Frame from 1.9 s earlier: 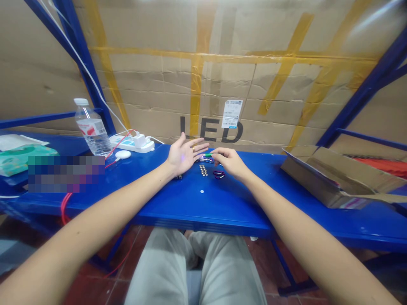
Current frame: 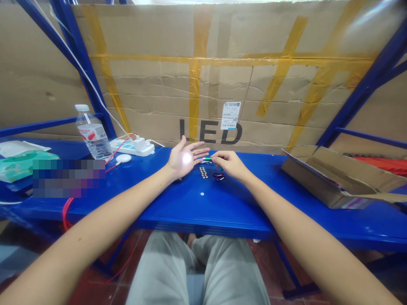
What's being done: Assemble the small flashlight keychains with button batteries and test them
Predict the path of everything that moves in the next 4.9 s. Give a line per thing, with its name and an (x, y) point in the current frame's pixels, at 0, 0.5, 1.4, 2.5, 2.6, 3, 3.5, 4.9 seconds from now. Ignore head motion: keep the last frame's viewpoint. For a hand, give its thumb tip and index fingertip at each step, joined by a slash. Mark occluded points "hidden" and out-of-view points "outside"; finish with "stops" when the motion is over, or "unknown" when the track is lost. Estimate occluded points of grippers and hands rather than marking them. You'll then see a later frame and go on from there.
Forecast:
green keychain flashlight: (208, 158) (208, 158) (209, 159) (202, 153) (200, 150) (197, 157) stops
left hand: (185, 134)/(206, 141) (186, 134)/(207, 141) (186, 133)/(206, 140) (197, 154)/(199, 153) (195, 152)/(198, 151) (193, 155)/(195, 155) (192, 157)/(195, 158) (188, 168)/(191, 169)
right hand: (212, 158)/(212, 163) (212, 158)/(212, 163) (213, 157)/(214, 162) (206, 155)/(201, 151) (206, 153)/(204, 148) (208, 155)/(207, 156) (209, 158)/(207, 159) (210, 153)/(206, 154)

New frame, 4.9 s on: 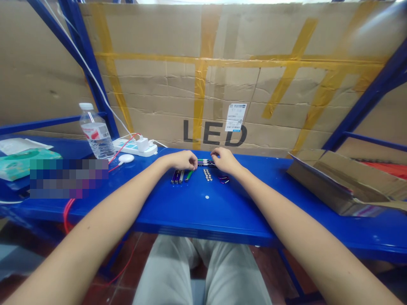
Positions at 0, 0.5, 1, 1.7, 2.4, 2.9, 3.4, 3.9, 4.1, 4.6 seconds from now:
green keychain flashlight: (189, 175) (188, 173) (187, 176) (218, 152) (218, 155) (216, 157) (215, 159) (216, 156) stops
button battery: hidden hidden hidden hidden (206, 170) (200, 171) (200, 170) (213, 152) (215, 152) hidden
left hand: (192, 170)/(195, 171) (194, 167)/(196, 168) (195, 175)/(191, 170) (208, 153)/(209, 159) (197, 168)/(208, 174) (196, 166)/(204, 171) (197, 169)/(199, 171) (210, 153)/(212, 153) (213, 154)/(215, 155) (211, 154)/(215, 155)
right hand: (214, 155)/(210, 156) (213, 155)/(209, 156) (215, 155)/(209, 156) (212, 158)/(215, 156) (217, 161)/(222, 163) (217, 162)/(221, 164) (215, 163)/(219, 164) (217, 161)/(212, 160) (216, 161)/(212, 160) (217, 159)/(212, 156)

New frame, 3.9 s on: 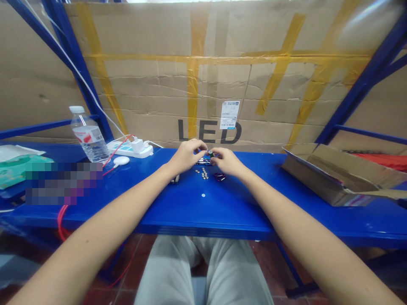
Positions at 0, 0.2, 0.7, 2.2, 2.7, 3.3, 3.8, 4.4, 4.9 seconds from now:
green keychain flashlight: (211, 154) (211, 154) (211, 153) (210, 156) (210, 156) (209, 156) (209, 155) (189, 147) (190, 145)
silver flashlight end cap: hidden hidden hidden hidden hidden hidden hidden (191, 162) (209, 146)
button battery: (198, 172) (198, 172) (198, 172) (198, 172) (198, 172) (207, 153) hidden hidden hidden
left hand: (205, 151)/(207, 152) (208, 152)/(210, 153) (206, 152)/(210, 153) (207, 156)/(211, 158) (198, 171)/(200, 173) (206, 152)/(209, 154) (206, 154)/(208, 152) (190, 139)/(189, 140) (196, 144)/(198, 144)
right hand: (212, 159)/(208, 158) (211, 159)/(208, 158) (212, 157)/(207, 154) (210, 160)/(207, 159) (210, 160)/(208, 158) (210, 162)/(207, 160) (206, 161)/(205, 158) (194, 161)/(190, 163) (209, 148)/(207, 149)

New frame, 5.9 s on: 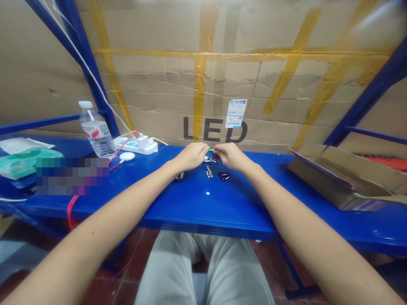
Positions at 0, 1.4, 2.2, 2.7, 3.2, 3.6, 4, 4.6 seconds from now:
green keychain flashlight: (211, 151) (212, 155) (207, 150) (202, 150) (205, 152) (207, 153) (207, 152) (202, 144)
blue-green carabiner clip: hidden hidden (227, 162) (223, 161) (214, 155) stops
silver flashlight end cap: hidden (214, 155) (212, 149) (207, 150) (209, 151) (208, 151) stops
left hand: (209, 147)/(207, 156) (213, 156)/(212, 156) (210, 150)/(209, 150) (206, 150)/(206, 150) (207, 151)/(207, 151) (209, 153)/(211, 152) (207, 154)/(210, 153) (206, 148)/(205, 142)
right hand: (215, 152)/(217, 160) (215, 157)/(222, 162) (222, 152)/(224, 158) (224, 161)/(224, 163) (218, 150)/(219, 150) (216, 152)/(218, 153) (214, 153)/(216, 154) (215, 153)/(212, 152)

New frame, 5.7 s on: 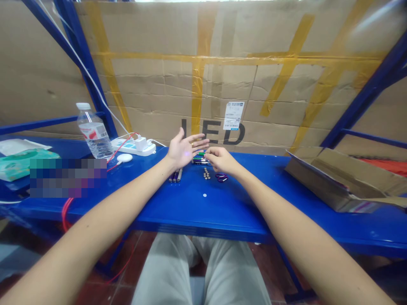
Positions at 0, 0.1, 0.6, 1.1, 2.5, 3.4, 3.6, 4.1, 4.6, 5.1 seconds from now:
left hand: (187, 125)/(207, 136) (187, 125)/(207, 138) (186, 131)/(199, 141) (186, 133)/(198, 142) (185, 132)/(201, 141) (186, 131)/(201, 142) (185, 131)/(201, 142) (206, 148)/(206, 149) (200, 154)/(202, 151) (196, 152)/(198, 152)
right hand: (204, 154)/(208, 159) (204, 155)/(206, 160) (202, 156)/(197, 161) (201, 157)/(194, 161) (204, 155)/(204, 162) (206, 154)/(208, 161) (206, 154)/(207, 162) (206, 153)/(207, 156) (212, 154)/(214, 151) (213, 155)/(208, 156)

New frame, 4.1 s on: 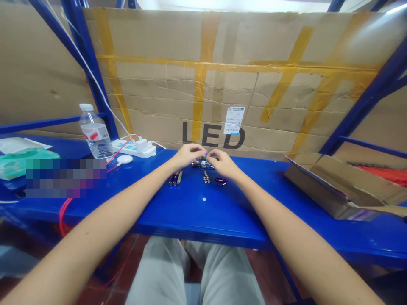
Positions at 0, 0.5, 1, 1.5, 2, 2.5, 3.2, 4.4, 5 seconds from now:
silver flashlight body: (180, 176) (180, 176) (180, 176) (180, 176) (180, 176) (179, 177) (189, 172) (211, 159) (214, 159)
left hand: (206, 152)/(206, 153) (200, 158)/(202, 155) (196, 155)/(198, 155) (193, 158)/(199, 157) (190, 158)/(198, 157) (175, 185)/(184, 172) (188, 185)/(193, 169) (201, 172)/(202, 168) (203, 166)/(207, 168)
right hand: (206, 157)/(207, 159) (212, 158)/(214, 155) (212, 158)/(208, 159) (216, 162)/(207, 162) (218, 161)/(210, 160) (221, 159)/(213, 160) (219, 160)/(212, 159) (213, 158)/(208, 160) (213, 158)/(211, 159)

